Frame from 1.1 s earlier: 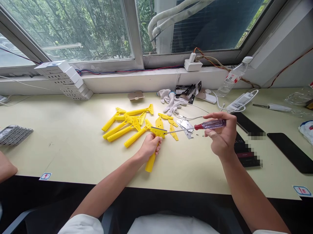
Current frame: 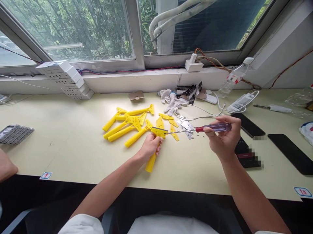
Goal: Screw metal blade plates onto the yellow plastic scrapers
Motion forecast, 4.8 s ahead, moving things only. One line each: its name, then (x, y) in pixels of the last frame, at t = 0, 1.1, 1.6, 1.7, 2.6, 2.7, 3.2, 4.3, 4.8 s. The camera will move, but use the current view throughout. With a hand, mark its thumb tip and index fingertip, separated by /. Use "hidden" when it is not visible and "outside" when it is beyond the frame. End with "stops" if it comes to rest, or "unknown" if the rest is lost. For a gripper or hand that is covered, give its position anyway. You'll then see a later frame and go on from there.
right hand: (202, 129)/(217, 120) (206, 129)/(217, 120) (211, 129)/(217, 119) (210, 129)/(217, 118) (207, 127)/(213, 124) (208, 129)/(214, 122) (202, 130)/(213, 121) (199, 131)/(212, 128) (199, 127)/(212, 128)

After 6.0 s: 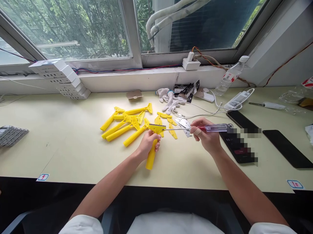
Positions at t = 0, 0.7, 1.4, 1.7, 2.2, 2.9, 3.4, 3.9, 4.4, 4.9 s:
screwdriver with red and clear handle: (201, 129) (217, 125) (213, 132) (211, 129) stops
yellow plastic scraper with blade and cover: (153, 148) (156, 146) (155, 150) (154, 150) (153, 149) (156, 150) (158, 155) (158, 157) (156, 154) (156, 151)
left hand: (161, 137)/(158, 135) (154, 126)/(162, 132) (163, 134)/(160, 140) (164, 137)/(159, 141) (164, 136)/(157, 140) (165, 142)/(164, 141) (169, 146)/(169, 147) (172, 149)/(171, 149) (169, 149)/(168, 149) (169, 148)/(169, 141)
right hand: (190, 128)/(193, 127) (204, 117)/(208, 121) (208, 126)/(211, 124) (207, 127)/(210, 128) (204, 123)/(206, 122) (187, 132)/(188, 134) (171, 142)/(173, 144) (171, 144)/(173, 141) (171, 145)/(173, 145) (170, 145)/(173, 146)

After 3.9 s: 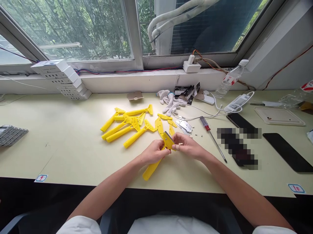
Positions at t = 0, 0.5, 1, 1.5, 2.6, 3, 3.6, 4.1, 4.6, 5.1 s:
screwdriver with red and clear handle: (211, 133) (211, 133) (211, 133) (211, 133) (211, 133) (211, 133) (211, 133) (211, 133) (210, 131) (223, 122)
yellow plastic scraper with blade and cover: (158, 159) (156, 156) (156, 153) (159, 149) (160, 149) (163, 155) (162, 155) (162, 155) (162, 151) (161, 151)
left hand: (172, 151)/(171, 151) (169, 151)/(168, 151) (169, 150)/(169, 143) (163, 149)/(173, 141) (169, 141)/(164, 135) (173, 147)/(173, 141) (173, 147)/(171, 143) (173, 148)/(172, 143) (170, 143)/(168, 138) (168, 142)/(166, 137)
right hand: (171, 146)/(173, 143) (171, 147)/(173, 147) (170, 147)/(173, 148) (173, 139)/(176, 143) (191, 138)/(193, 141) (179, 140)/(178, 143) (176, 140)/(175, 143) (177, 138)/(178, 139) (206, 127)/(210, 124) (228, 118)/(219, 115)

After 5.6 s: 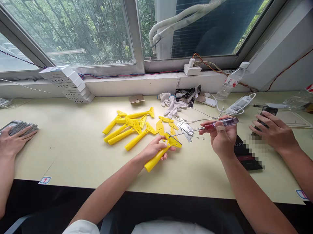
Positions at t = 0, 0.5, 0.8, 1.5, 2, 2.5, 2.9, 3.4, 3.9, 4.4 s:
screwdriver with red and clear handle: (205, 128) (205, 128) (206, 129) (189, 124) (191, 122) (189, 121) stops
right hand: (217, 122)/(221, 121) (215, 123)/(220, 121) (212, 126)/(218, 123) (197, 125)/(202, 109) (197, 118)/(196, 112) (192, 120)/(194, 114) (191, 115)/(195, 113) (192, 118)/(194, 116) (195, 119)/(195, 117) (195, 119)/(194, 115)

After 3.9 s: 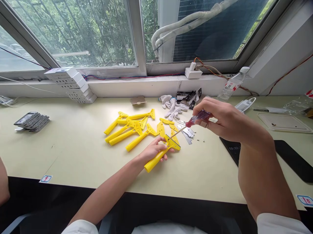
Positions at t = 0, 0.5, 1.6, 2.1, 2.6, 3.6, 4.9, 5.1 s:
screwdriver with red and clear handle: (189, 124) (189, 124) (190, 126) (190, 124) (188, 124) (189, 123) (202, 125) (215, 122)
left hand: (169, 147)/(165, 142) (169, 147)/(165, 142) (169, 147)/(165, 142) (169, 147)/(165, 143) (169, 147)/(165, 143) (169, 147)/(165, 143) (169, 153)/(169, 143) (165, 153)/(168, 142)
right hand: (195, 121)/(196, 119) (195, 121)/(194, 117) (190, 120)/(194, 117) (192, 115)/(193, 113) (194, 121)/(193, 117) (192, 121)/(193, 113) (190, 129)/(186, 135) (206, 123)/(205, 130)

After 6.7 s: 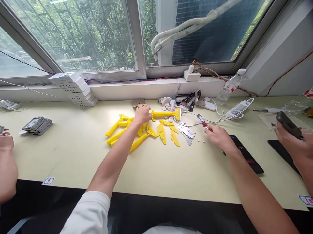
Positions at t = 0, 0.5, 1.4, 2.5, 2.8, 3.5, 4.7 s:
yellow plastic scraper body: (142, 117) (139, 114) (162, 158) (161, 159) (162, 158) (159, 157) (156, 154)
metal blade plate: hidden (186, 130) (185, 129) (170, 138) (170, 138) (170, 139) (166, 136)
yellow plastic cover plate: (175, 138) (175, 138) (175, 138) (175, 138) (175, 138) (175, 138) (182, 147)
left hand: (151, 113)/(151, 110) (143, 112)/(145, 109) (177, 152)/(178, 148) (175, 146)/(172, 143) (175, 146)/(172, 144) (172, 144)/(171, 142) (167, 140)/(165, 139)
right hand: (205, 131)/(210, 135) (207, 134)/(209, 134) (192, 134)/(192, 135) (175, 142)/(179, 145) (176, 142)/(179, 146) (181, 142)/(178, 140) (181, 138)/(182, 139)

